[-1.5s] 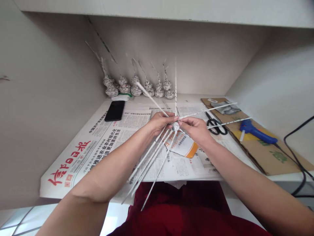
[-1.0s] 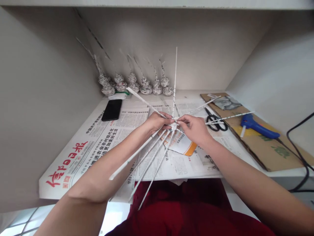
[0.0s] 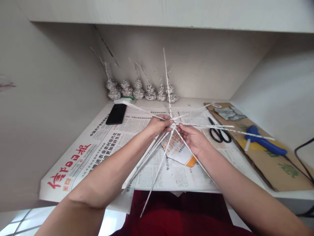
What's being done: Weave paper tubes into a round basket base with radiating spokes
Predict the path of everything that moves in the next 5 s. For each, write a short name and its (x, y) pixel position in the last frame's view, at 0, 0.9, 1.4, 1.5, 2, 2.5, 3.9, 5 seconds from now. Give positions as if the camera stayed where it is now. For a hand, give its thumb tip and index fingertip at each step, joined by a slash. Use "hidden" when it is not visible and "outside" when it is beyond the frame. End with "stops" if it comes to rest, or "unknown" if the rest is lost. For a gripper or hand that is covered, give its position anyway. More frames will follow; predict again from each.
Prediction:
left hand: (174, 121)/(171, 119) (173, 122)/(169, 120) (173, 123)/(169, 122) (172, 124)/(168, 122) (173, 125)/(169, 122) (173, 124)/(169, 122) (175, 129)/(168, 123) (172, 125)/(169, 122)
right hand: (179, 123)/(181, 126) (183, 122)/(181, 123) (191, 120)/(187, 126) (201, 116)/(191, 123) (185, 127)/(186, 117) (179, 128)/(179, 129) (175, 125)/(172, 122) (176, 133)/(171, 129)

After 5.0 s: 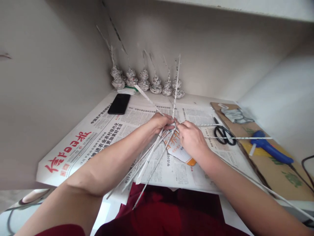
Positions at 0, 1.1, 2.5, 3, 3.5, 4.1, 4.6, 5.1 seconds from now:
woven paper tube base with spokes: (175, 126) (176, 121) (184, 126) (177, 132) stops
left hand: (177, 122)/(174, 119) (178, 118)/(176, 113) (161, 107)/(162, 103) unknown
right hand: (181, 130)/(175, 125) (183, 130)/(179, 126) (181, 121)/(186, 121) (174, 127)/(179, 128) (174, 127)/(179, 128) (175, 127)/(179, 127) (176, 125)/(178, 126) (179, 127)/(179, 126)

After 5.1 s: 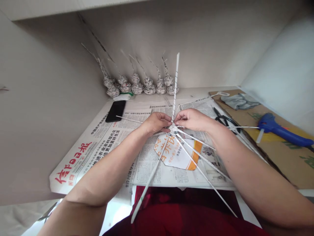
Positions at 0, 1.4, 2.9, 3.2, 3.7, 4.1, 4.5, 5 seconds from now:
woven paper tube base with spokes: (174, 130) (174, 129) (173, 129) (174, 129) (173, 129) (173, 126) (172, 128) (170, 124)
left hand: (174, 125)/(172, 122) (173, 126)/(171, 121) (175, 120)/(167, 120) (176, 122)/(170, 119) (176, 124)/(171, 120) (173, 121)/(170, 117) (173, 122)/(171, 118) (170, 120)/(169, 115)
right hand: (175, 124)/(175, 124) (173, 121)/(173, 120) (179, 124)/(176, 123) (181, 123)/(177, 123) (177, 113)/(180, 118) (183, 125)/(183, 126) (209, 88)/(206, 90) unknown

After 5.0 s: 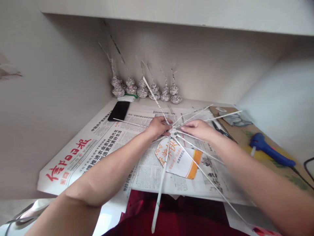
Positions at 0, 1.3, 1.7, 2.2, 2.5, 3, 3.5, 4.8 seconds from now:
left hand: (172, 127)/(172, 123) (174, 131)/(175, 127) (174, 130)/(175, 127) (174, 130)/(174, 127) (175, 130)/(175, 127) (178, 126)/(176, 125) (177, 128)/(174, 129) (181, 129)/(177, 129)

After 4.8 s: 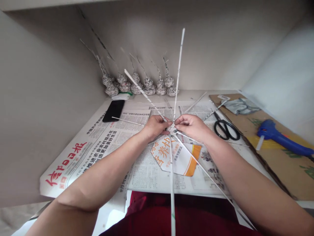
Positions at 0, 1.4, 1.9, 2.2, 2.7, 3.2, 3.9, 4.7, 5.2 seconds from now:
woven paper tube base with spokes: (173, 129) (174, 130) (174, 131) (173, 131) (172, 128) (173, 130) (173, 128) (172, 129) (176, 122)
left hand: (177, 124)/(173, 123) (177, 128)/(173, 125) (177, 128)/(173, 125) (177, 128)/(173, 126) (172, 120)/(173, 122) (176, 126)/(173, 123) (174, 126)/(169, 125) (166, 122)/(164, 125) (159, 105)/(158, 110)
right hand: (175, 127)/(176, 125) (178, 124)/(176, 124) (180, 128)/(176, 127) (174, 128)/(174, 126) (175, 126)/(176, 127) (174, 127)/(176, 128) (176, 124)/(177, 125) (175, 124)/(177, 127) (180, 117)/(180, 118)

